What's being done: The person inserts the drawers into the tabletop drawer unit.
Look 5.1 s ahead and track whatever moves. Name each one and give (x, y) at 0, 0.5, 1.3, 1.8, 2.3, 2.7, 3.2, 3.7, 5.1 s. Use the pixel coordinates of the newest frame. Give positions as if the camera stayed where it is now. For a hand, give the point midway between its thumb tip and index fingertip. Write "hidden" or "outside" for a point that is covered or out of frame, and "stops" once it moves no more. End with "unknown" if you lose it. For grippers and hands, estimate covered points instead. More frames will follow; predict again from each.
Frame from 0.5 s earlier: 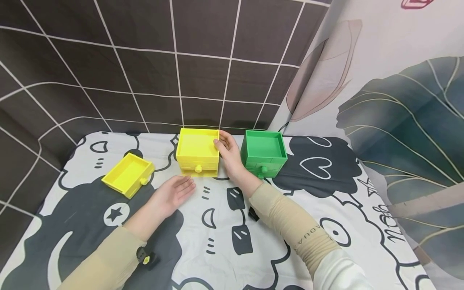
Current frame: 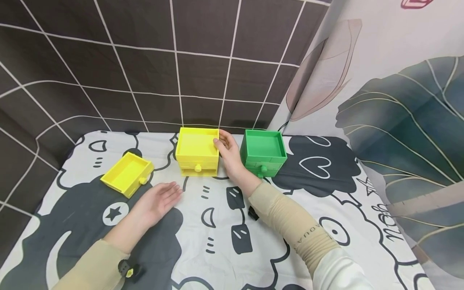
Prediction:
small yellow plastic drawer with knob: (128, 174) (128, 174) (127, 172) (125, 174) (123, 180) (131, 182) (146, 185) (161, 186) (191, 188)
left hand: (175, 184) (154, 181) (146, 175) (140, 177) (135, 185) (143, 190) (158, 194) (171, 197) (199, 201)

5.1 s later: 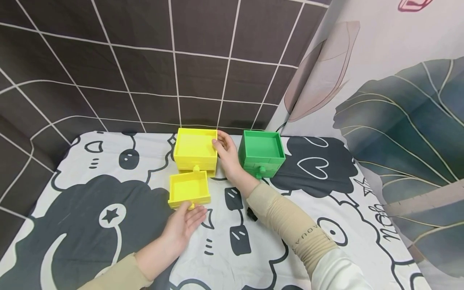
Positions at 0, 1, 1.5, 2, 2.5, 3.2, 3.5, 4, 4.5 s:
small yellow plastic drawer with knob: (189, 189) (196, 187) (194, 186) (196, 186) (195, 184) (195, 182) (195, 180) (197, 177) (196, 173)
left hand: (197, 203) (202, 200) (200, 201) (201, 201) (201, 198) (201, 196) (201, 195) (201, 186) (202, 176)

